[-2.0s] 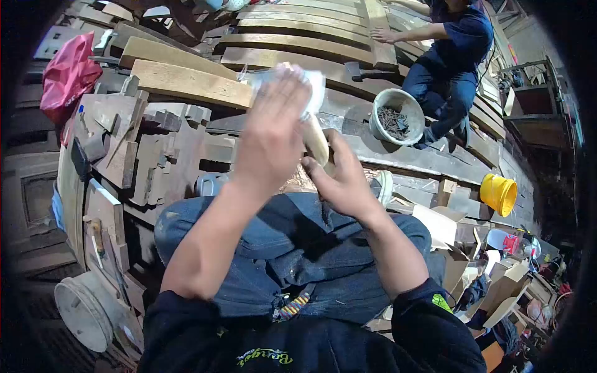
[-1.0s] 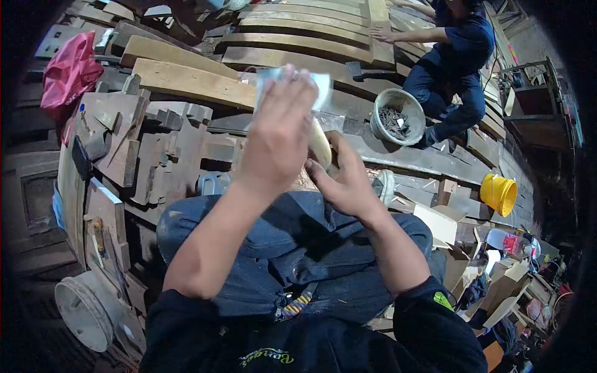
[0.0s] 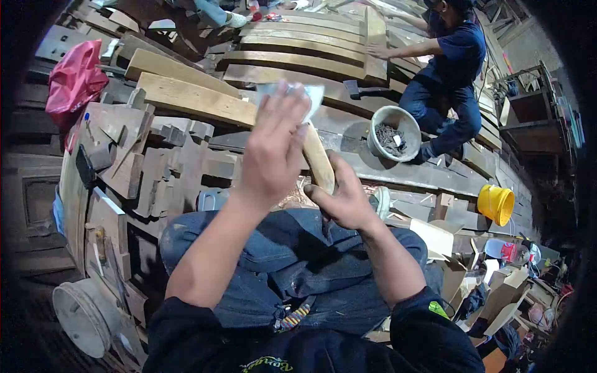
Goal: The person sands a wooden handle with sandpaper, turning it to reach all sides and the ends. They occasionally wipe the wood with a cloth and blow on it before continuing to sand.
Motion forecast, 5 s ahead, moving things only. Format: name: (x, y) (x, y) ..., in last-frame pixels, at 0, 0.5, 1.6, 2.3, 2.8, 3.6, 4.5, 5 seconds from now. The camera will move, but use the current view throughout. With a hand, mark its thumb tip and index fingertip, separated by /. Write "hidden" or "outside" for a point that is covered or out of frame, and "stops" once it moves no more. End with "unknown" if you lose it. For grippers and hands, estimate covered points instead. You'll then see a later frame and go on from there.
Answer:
wooden handle: (314, 149) (309, 93) (318, 151) (307, 97) (324, 150) (312, 95) (331, 145) (356, 133)
sheet of sandpaper: (304, 97) (340, 131) (311, 102) (344, 142) (318, 106) (347, 146) (250, 99) (300, 126)
left hand: (301, 134)/(314, 105) (314, 148)/(334, 126) (304, 138)/(322, 111) (315, 150)/(335, 134) (301, 136)/(323, 116) (328, 170)/(347, 149) (244, 98)/(260, 95) (296, 121)/(300, 116)
right hand: (310, 187)/(311, 159) (320, 186)/(320, 152) (318, 199)/(310, 165) (335, 194)/(319, 170) (337, 196)/(314, 174) (330, 205)/(320, 191) (334, 181)/(316, 168) (340, 163)/(330, 137)

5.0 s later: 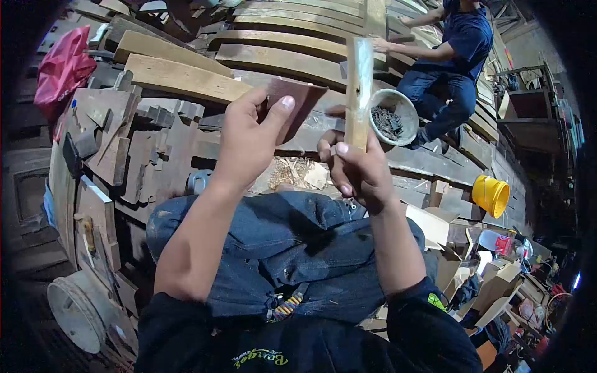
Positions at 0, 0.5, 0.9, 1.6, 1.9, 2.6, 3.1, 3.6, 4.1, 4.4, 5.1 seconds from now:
wooden handle: (357, 112) (362, 104) (329, 126) (301, 155) (308, 150) (323, 140) (328, 133) (343, 133) (347, 129) (357, 122) (356, 118)
sheet of sandpaper: (295, 103) (309, 144) (304, 186) (293, 204) (297, 199) (301, 195) (299, 196) (301, 199) (303, 197) (305, 194) (308, 192)
left hand: (291, 96)/(295, 92) (293, 100)/(310, 110) (306, 123)/(325, 136) (329, 128)/(330, 164) (334, 137)/(341, 151) (333, 155)/(343, 136) (331, 161)/(340, 139) (333, 164)/(342, 126) (336, 166)/(345, 130) (335, 166)/(345, 130) (337, 156)/(335, 153)
right hand: (339, 144)/(327, 115) (361, 144)/(334, 134) (335, 199)/(315, 182) (314, 220)/(302, 202) (316, 215)/(306, 198) (320, 207)/(317, 197) (318, 201)/(320, 196) (322, 200)/(322, 195) (324, 202)/(323, 194) (328, 199)/(327, 194) (328, 192)/(328, 188)

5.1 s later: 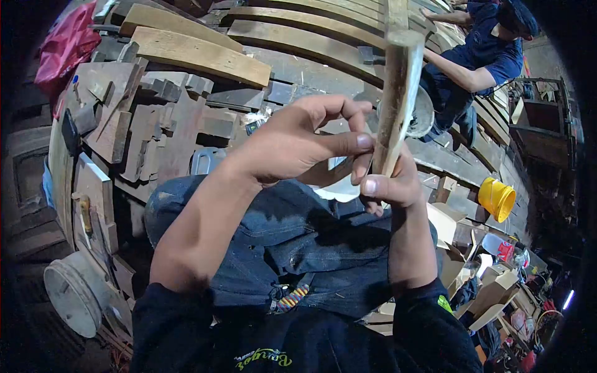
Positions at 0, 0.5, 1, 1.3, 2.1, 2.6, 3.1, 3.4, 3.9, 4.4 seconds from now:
wooden handle: (396, 104) (395, 105) (397, 109) (389, 94) (343, 50) (341, 157) (298, 71) (332, 156) (336, 148) (338, 157)
sheet of sandpaper: (336, 182) (335, 185) (330, 189) (338, 122) (374, 109) (280, 88) (283, 78) (272, 80) (278, 70) (287, 73)
left hand: (372, 144)/(369, 141) (372, 151)/(382, 127) (369, 150)/(366, 142) (367, 142)/(362, 94) (367, 125)/(384, 86) (351, 117)/(377, 87) (354, 114)/(373, 88) (347, 105)/(364, 78) (349, 103)/(363, 79) (349, 116)/(372, 88)
right hand: (359, 184)/(357, 178) (359, 182)/(347, 151) (358, 185)/(349, 169) (369, 117)/(361, 122) (339, 154)/(337, 123) (321, 180)/(319, 136) (319, 173)/(322, 128) (318, 179)/(316, 140) (318, 177)/(318, 140) (317, 180)/(318, 135)

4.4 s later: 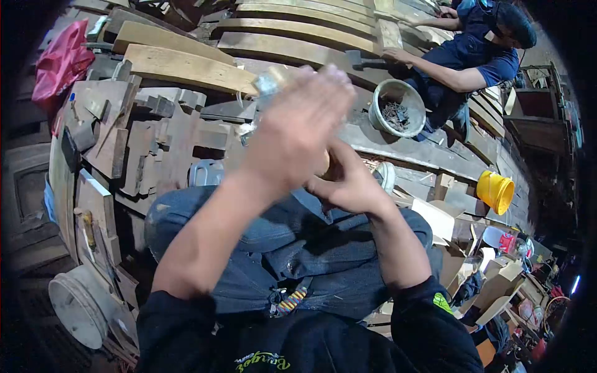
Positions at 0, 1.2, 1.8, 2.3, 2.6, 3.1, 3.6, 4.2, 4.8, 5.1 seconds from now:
wooden handle: (323, 162) (313, 142) (321, 148) (290, 87) (329, 161) (328, 149) (328, 160) (314, 139) (328, 152) (332, 158)
sheet of sandpaper: (266, 87) (231, 83) (255, 83) (281, 114) (264, 103) (263, 101) (262, 98) (233, 81) (257, 95) (268, 101)
left hand: (328, 122)/(347, 93) (312, 97)/(329, 69) (315, 103)/(343, 78) (331, 129)/(360, 106) (331, 126)/(355, 100) (324, 115)/(350, 87) (332, 129)/(356, 100) (317, 101)/(343, 73) (318, 113)/(348, 87) (325, 120)/(353, 97)
right hand: (304, 185)/(303, 143) (303, 184)/(298, 142) (307, 183)/(300, 140) (314, 186)/(306, 145) (315, 190)/(303, 149) (325, 182)/(309, 162) (324, 184)/(306, 164) (323, 189)/(306, 164) (326, 186)/(310, 162) (321, 181)/(306, 154)

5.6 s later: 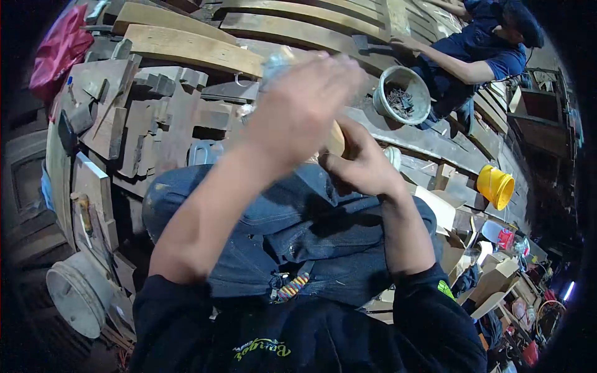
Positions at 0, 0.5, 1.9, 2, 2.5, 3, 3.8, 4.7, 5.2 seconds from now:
wooden handle: (334, 138) (333, 124) (332, 114) (294, 64) (324, 106) (288, 59) (365, 86) (388, 89) (389, 89)
sheet of sandpaper: (274, 67) (263, 64) (256, 66) (294, 91) (238, 57) (284, 85) (262, 63) (346, 83) (344, 85)
left hand: (334, 103)/(363, 78) (332, 86)/(352, 62) (330, 86)/(348, 61) (344, 103)/(364, 79) (324, 73)/(344, 48) (339, 97)/(362, 73) (243, 27)/(266, 19) (283, 30)/(274, 6) (121, 204)/(138, 206)
right hand: (320, 162)/(314, 128) (319, 148)/(321, 123) (326, 135)/(337, 105) (327, 136)/(340, 106) (326, 138)/(335, 105) (328, 137)/(338, 108) (346, 98)/(349, 88) (365, 85)/(369, 89) (365, 83)/(364, 85)

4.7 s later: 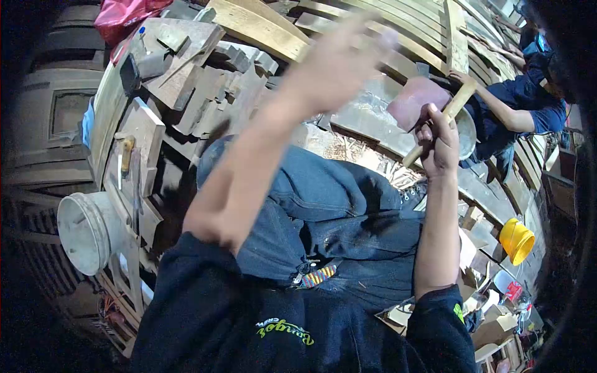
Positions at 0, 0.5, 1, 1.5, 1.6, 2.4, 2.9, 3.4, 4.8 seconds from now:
wooden handle: (448, 114) (448, 114) (447, 115) (446, 116) (445, 114) (441, 114) (441, 115) (442, 115) (408, 107)
sheet of sandpaper: (415, 101) (414, 101) (414, 103) (410, 103) (408, 105) (404, 105) (403, 106) (408, 103) (377, 68)
left hand: (393, 43)/(382, 22) (173, 153)/(187, 162) (265, 183)/(256, 152) (239, 162)/(226, 129) (263, 191)/(249, 153) (282, 267)/(292, 236) (276, 270)/(276, 239) (207, 208)/(199, 165) (372, 77)/(385, 63)
right hand: (431, 106)/(432, 111) (431, 104)/(430, 106) (429, 106)/(428, 105) (426, 107)/(428, 107) (425, 107)/(426, 107) (421, 106)/(421, 105) (417, 109)/(422, 107) (422, 106)/(425, 109) (417, 94)/(400, 92)

